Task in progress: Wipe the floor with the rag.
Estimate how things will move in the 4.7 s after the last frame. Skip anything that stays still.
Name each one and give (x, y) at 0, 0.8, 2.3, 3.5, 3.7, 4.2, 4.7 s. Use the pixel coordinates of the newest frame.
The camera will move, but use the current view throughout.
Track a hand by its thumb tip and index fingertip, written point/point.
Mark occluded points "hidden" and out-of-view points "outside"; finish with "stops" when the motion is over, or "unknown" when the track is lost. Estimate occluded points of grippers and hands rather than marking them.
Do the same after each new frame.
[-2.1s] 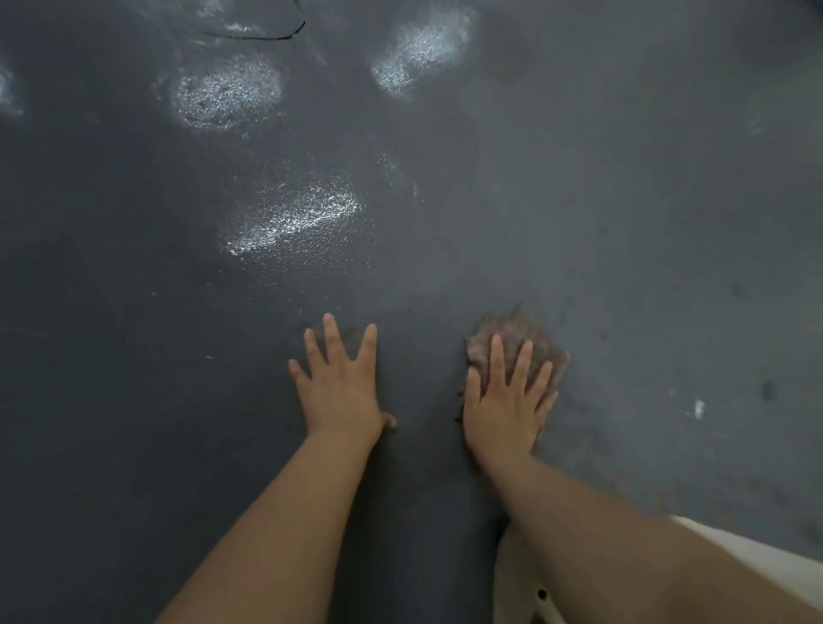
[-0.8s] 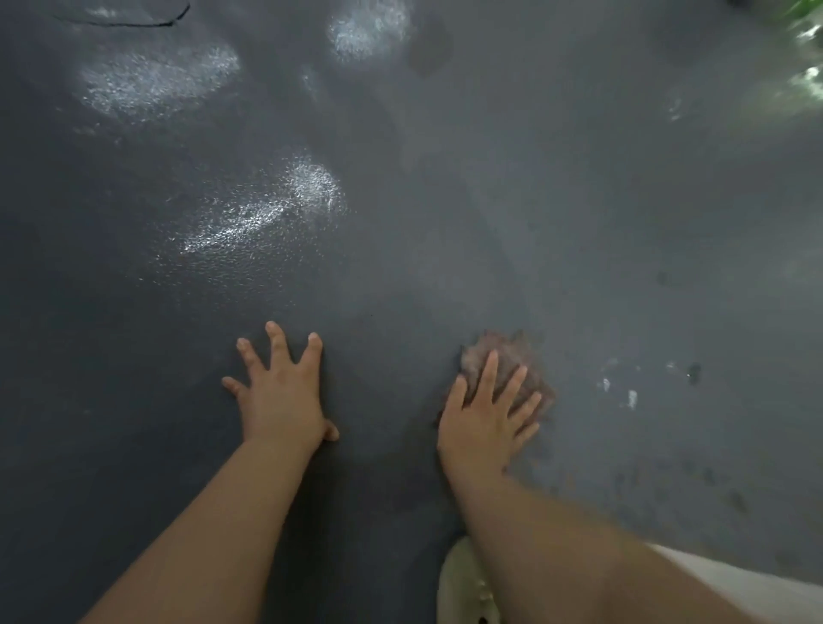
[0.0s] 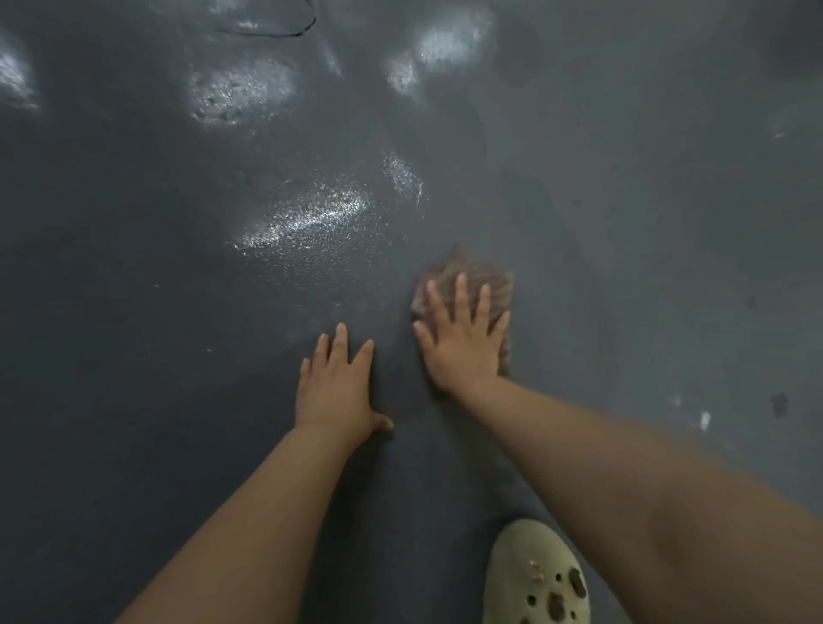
brown rag: (464, 302) (476, 395) (253, 309) (32, 566) (86, 529) (324, 499) outside
left hand: (395, 418)/(366, 327) outside/(300, 509) (326, 322)/(287, 281) (134, 537)/(58, 524) (192, 505)/(134, 478) (366, 573)/(352, 508) outside
right hand: (418, 320)/(433, 278) (448, 487)/(446, 447) (470, 356)/(480, 312) (400, 473)/(404, 417) (399, 481)/(400, 425) (415, 499)/(411, 446) outside/(293, 613)

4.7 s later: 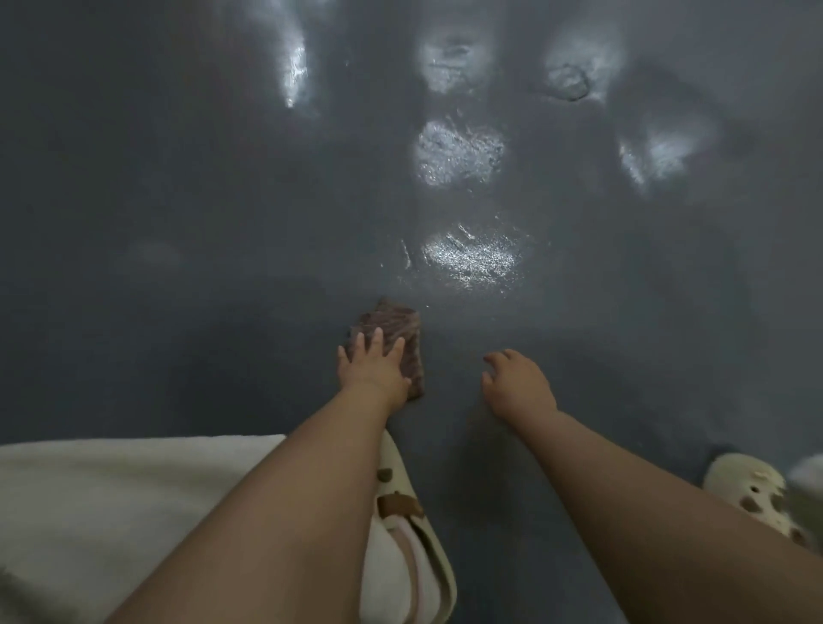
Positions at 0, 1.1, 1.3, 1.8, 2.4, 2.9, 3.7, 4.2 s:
brown rag: (387, 345) (379, 335) (319, 340) (280, 350) (336, 306) (347, 208) (318, 276) (204, 348)
left hand: (408, 373)/(399, 331) (414, 372)/(412, 330) (357, 360)/(345, 322) (329, 362)/(302, 324) (259, 349)/(249, 276) (262, 344)/(252, 273) (242, 359)/(200, 304) (156, 365)/(141, 346)
right hand: (487, 371)/(488, 362) (404, 333)/(405, 314) (388, 330)/(390, 307) (331, 313)/(332, 292) (311, 308)/(333, 284) (322, 201)/(342, 180) (299, 278)/(310, 250) (175, 387)/(175, 364)

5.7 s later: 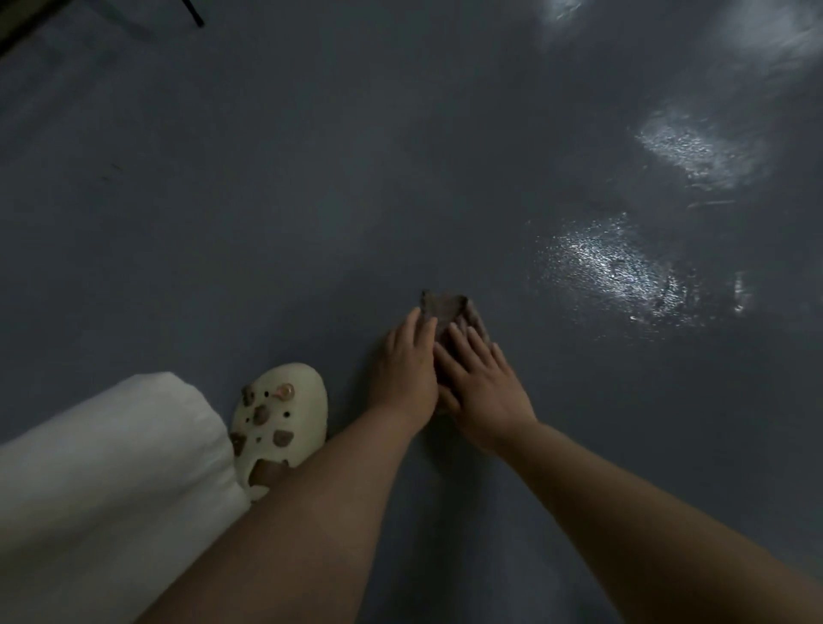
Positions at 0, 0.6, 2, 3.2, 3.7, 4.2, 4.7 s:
brown rag: (451, 335) (506, 337) (369, 416) (494, 492) (476, 432) (385, 437) (548, 385)
left hand: (432, 348)/(427, 304) (572, 374)/(553, 321) (428, 414)/(383, 386) (557, 532)/(512, 443) (542, 440)/(492, 390) (434, 420)/(391, 395) (581, 413)/(570, 358)
right hand: (437, 386)/(432, 330) (567, 400)/(576, 364) (565, 415)/(579, 368) (682, 575)/(668, 507) (654, 501)/(655, 446) (632, 492)/(640, 439) (721, 501)/(730, 459)

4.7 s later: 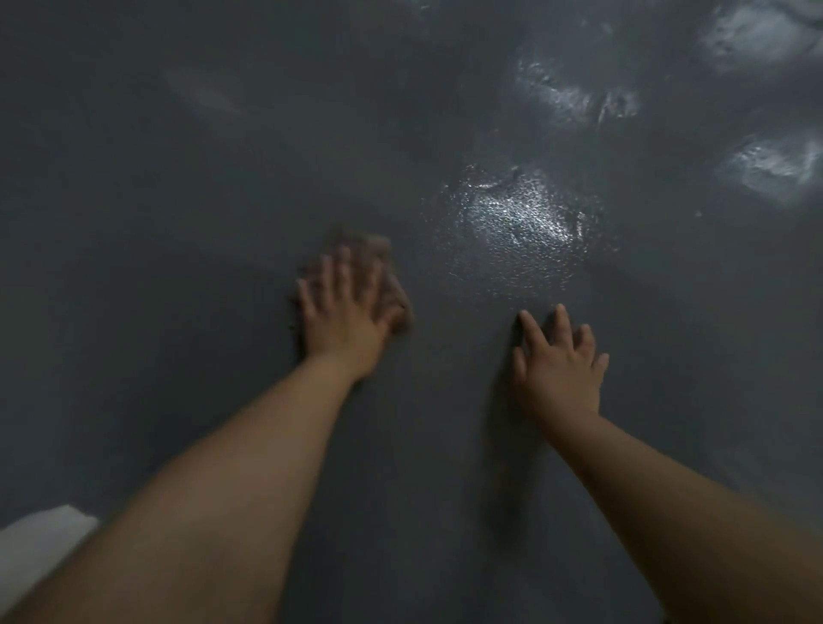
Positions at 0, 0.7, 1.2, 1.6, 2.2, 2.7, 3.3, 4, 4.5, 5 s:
brown rag: (354, 283) (395, 216) (412, 151) (565, 200) (620, 246) (430, 223) (584, 429) (715, 440) (662, 396) (673, 504)
left hand: (391, 302)/(370, 252) (435, 224)/(409, 181) (464, 155)/(433, 119) (585, 236)/(596, 196) (652, 283)/(664, 245) (472, 243)/(445, 201) (587, 458)/(581, 420) (513, 512)/(534, 399) stops
right hand: (517, 345)/(524, 308) (558, 302)/(566, 270) (553, 307)/(565, 267) (555, 306)/(565, 268) (604, 329)/(589, 326) (636, 375)/(620, 373) (636, 442)/(633, 417) (657, 448)/(692, 417) (621, 406)/(646, 372) (614, 496)/(647, 463)

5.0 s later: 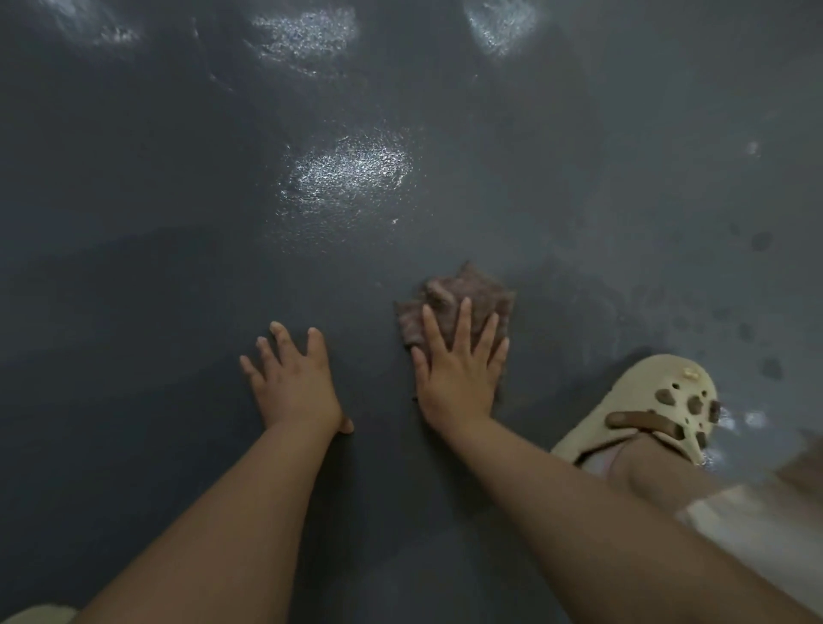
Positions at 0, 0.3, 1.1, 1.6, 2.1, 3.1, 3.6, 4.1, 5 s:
brown rag: (457, 316) (500, 232) (568, 261) (458, 369) (434, 271) (418, 527) (402, 415) (413, 374) (622, 297)
left hand: (353, 423)/(307, 324) (354, 420)/(308, 322) (356, 421)/(310, 321) (355, 422)/(311, 322) (355, 423)/(311, 321) outside/(325, 502) (415, 516)/(363, 418) (429, 455)/(398, 378) (522, 472)/(519, 374)
right hand: (413, 345)/(426, 301) (477, 254)/(487, 217) (539, 274)/(559, 243) (402, 400)/(429, 369) (393, 294)/(403, 252) (472, 599)/(465, 537) (417, 464)/(422, 394) (411, 425)/(409, 368) (594, 310)/(612, 272)

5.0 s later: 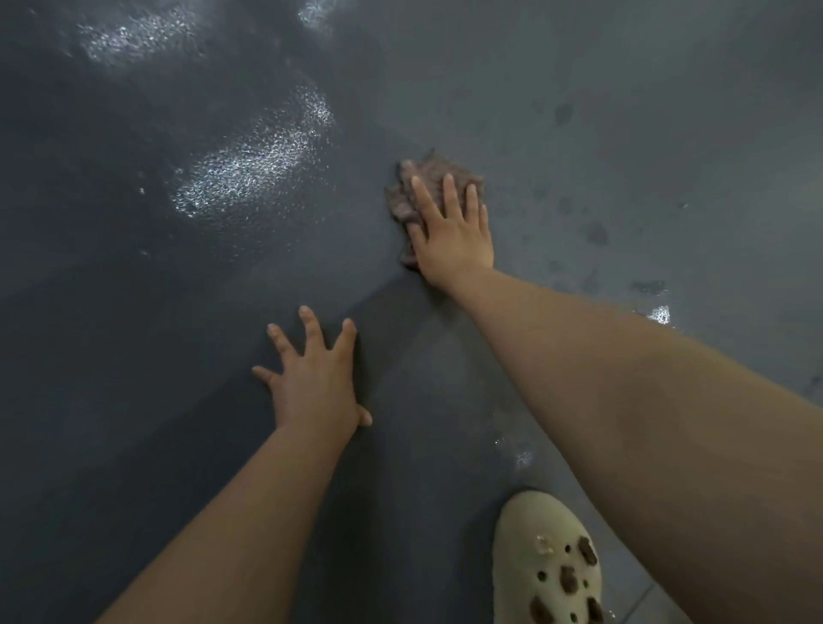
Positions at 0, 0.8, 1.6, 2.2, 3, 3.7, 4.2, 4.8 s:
brown rag: (435, 201) (521, 225) (549, 111) (440, 158) (530, 244) (555, 302) (263, 395) (292, 186)
left hand: (372, 409)/(346, 310) (401, 340)/(369, 262) (406, 294)/(373, 205) (407, 294)/(375, 205) (458, 409)/(444, 312) (458, 417)/(446, 320) (251, 490)/(178, 380) (234, 504)/(162, 396)
right hand: (411, 221)/(419, 177) (487, 238)/(514, 207) (534, 121)/(554, 98) (442, 191)/(439, 152) (541, 280)/(535, 237) (553, 344)/(554, 309) (296, 464)/(266, 427) (286, 226)/(274, 170)

